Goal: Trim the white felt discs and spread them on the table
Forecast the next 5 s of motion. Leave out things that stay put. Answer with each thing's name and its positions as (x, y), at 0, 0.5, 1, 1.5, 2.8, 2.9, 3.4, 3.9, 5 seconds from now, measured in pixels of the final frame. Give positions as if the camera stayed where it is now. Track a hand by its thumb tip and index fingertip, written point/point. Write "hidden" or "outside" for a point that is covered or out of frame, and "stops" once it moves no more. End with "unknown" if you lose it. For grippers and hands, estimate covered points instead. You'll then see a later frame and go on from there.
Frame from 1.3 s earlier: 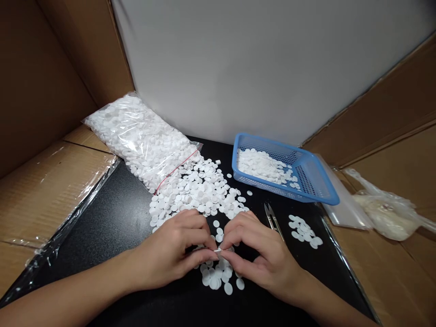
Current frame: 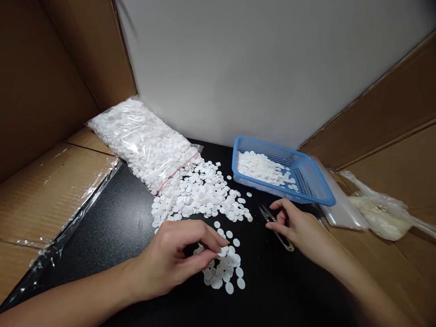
metal thread snips: (277, 228) (266, 232) (244, 240) (231, 244) (299, 214) (308, 218) (235, 236) (238, 238) (256, 241)
white felt disc: (222, 253) (223, 253) (224, 245) (222, 243) hidden hidden hidden hidden hidden
left hand: (217, 251)/(219, 261) (223, 251)/(222, 257) (234, 250)/(227, 246) (233, 246)/(225, 246) (205, 227)/(207, 229) (194, 214)/(200, 218) (191, 225)/(200, 224) (200, 227)/(206, 228) (233, 244)/(227, 245)
right hand: (265, 218)/(271, 213) (278, 202)/(268, 199) (246, 245)/(228, 213) (237, 246)/(221, 224) (282, 218)/(294, 231) (295, 218)/(312, 229) (242, 234)/(217, 222) (230, 232)/(216, 238) (226, 237)/(232, 255)

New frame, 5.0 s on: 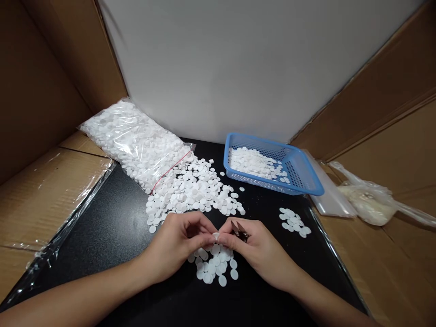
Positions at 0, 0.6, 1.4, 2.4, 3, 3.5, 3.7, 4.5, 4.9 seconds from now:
metal thread snips: (240, 232) (241, 224) (217, 228) (217, 230) (260, 208) (273, 220) stops
white felt disc: (216, 236) (208, 226) (209, 227) (209, 229) hidden hidden hidden hidden hidden
left hand: (222, 237)/(218, 239) (220, 224)/(211, 227) (219, 225)/(212, 228) (219, 231)/(215, 233) (205, 242)/(213, 243) (232, 326)/(248, 269) (230, 326)/(249, 275) (194, 214)/(204, 218) (196, 223)/(205, 220)
right hand: (216, 231)/(223, 247) (227, 218)/(224, 230) (226, 232)/(211, 212) (226, 235)/(210, 217) (260, 210)/(259, 202) (221, 214)/(208, 211) (223, 218)/(210, 216) (235, 209)/(230, 214) (217, 228)/(214, 231)

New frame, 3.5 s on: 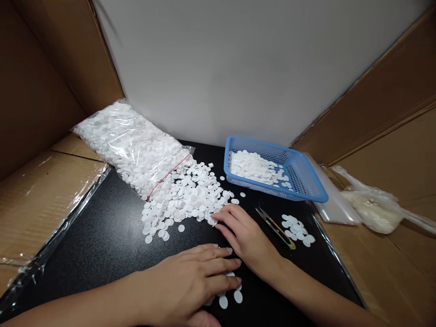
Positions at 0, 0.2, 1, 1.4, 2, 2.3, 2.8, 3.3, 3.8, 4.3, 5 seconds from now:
left hand: outside/(250, 285) outside/(252, 292) (193, 224)/(203, 227) (195, 232)/(204, 230) (196, 240)/(196, 247) (190, 227)/(194, 233) (198, 237)/(196, 243) (192, 224)/(195, 224) (199, 229)/(196, 237) (191, 219)/(197, 227) (190, 251)/(216, 244)
right hand: (221, 223)/(208, 220) (223, 227)/(209, 226) (236, 218)/(230, 223) (216, 237)/(214, 241) (207, 237)/(209, 242) (213, 238)/(215, 248) (210, 227)/(208, 232) (221, 233)/(224, 241) (218, 229)/(219, 241) (212, 223)/(210, 231) (220, 247)/(209, 250)

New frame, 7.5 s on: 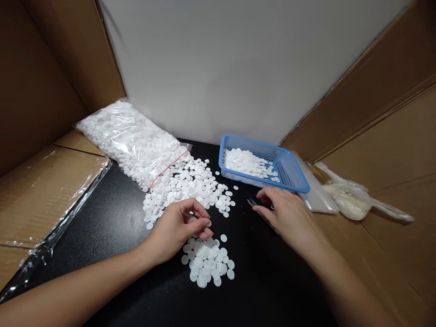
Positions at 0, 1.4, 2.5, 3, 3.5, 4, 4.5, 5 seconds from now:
metal thread snips: (255, 206) (215, 227) (215, 228) (212, 226) (263, 201) (267, 206) stops
white felt disc: (208, 222) (212, 229) (210, 231) (210, 231) hidden hidden hidden hidden
left hand: (217, 220)/(207, 221) (219, 225)/(218, 231) (219, 229)/(217, 235) (218, 228)/(216, 231) (205, 252)/(211, 255) (228, 302)/(241, 260) (203, 230)/(205, 230) (200, 226)/(203, 228)
right hand: (251, 203)/(255, 204) (223, 231)/(208, 213) (226, 232)/(211, 218) (222, 230)/(209, 215) (263, 200)/(262, 197) (217, 212)/(209, 210) (215, 223)/(214, 231) (224, 220)/(225, 226)

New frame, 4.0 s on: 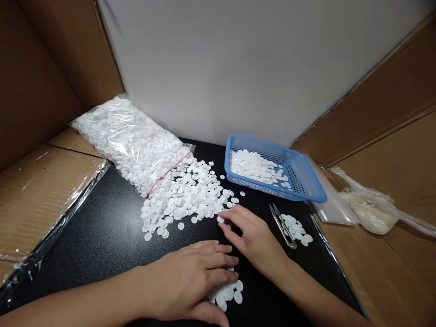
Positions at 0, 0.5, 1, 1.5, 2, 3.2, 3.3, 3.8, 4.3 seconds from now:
metal thread snips: (283, 226) (283, 226) (283, 226) (283, 226) (283, 226) (278, 214) (278, 216) (287, 203) (223, 239)
left hand: outside/(250, 281) (207, 242)/(209, 242) (203, 237)/(206, 239) (194, 220)/(204, 225) (200, 229)/(214, 228) (220, 231)/(211, 234) (220, 233)/(212, 231) (219, 235)/(213, 235) (223, 234)/(216, 237)
right hand: (222, 222)/(214, 220) (220, 235)/(218, 244) (230, 230)/(231, 238) (231, 237)/(225, 234) (238, 224)/(233, 229) (264, 214)/(270, 212) (268, 214)/(275, 212) (284, 203)/(288, 218) (236, 243)/(218, 216)

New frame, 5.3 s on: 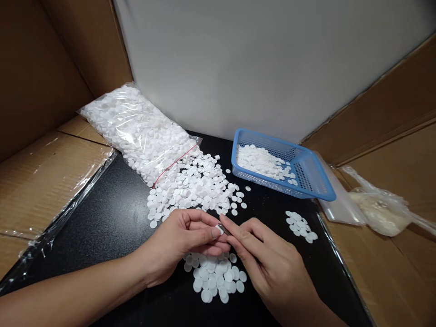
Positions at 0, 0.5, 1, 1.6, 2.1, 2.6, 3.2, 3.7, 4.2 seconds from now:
left hand: (231, 229)/(224, 230) (231, 230)/(225, 232) (230, 231)/(224, 232) (230, 233)/(225, 234) (232, 237)/(225, 237) (229, 231)/(225, 234) (230, 235)/(226, 248) (231, 234)/(229, 243) (232, 234)/(228, 243)

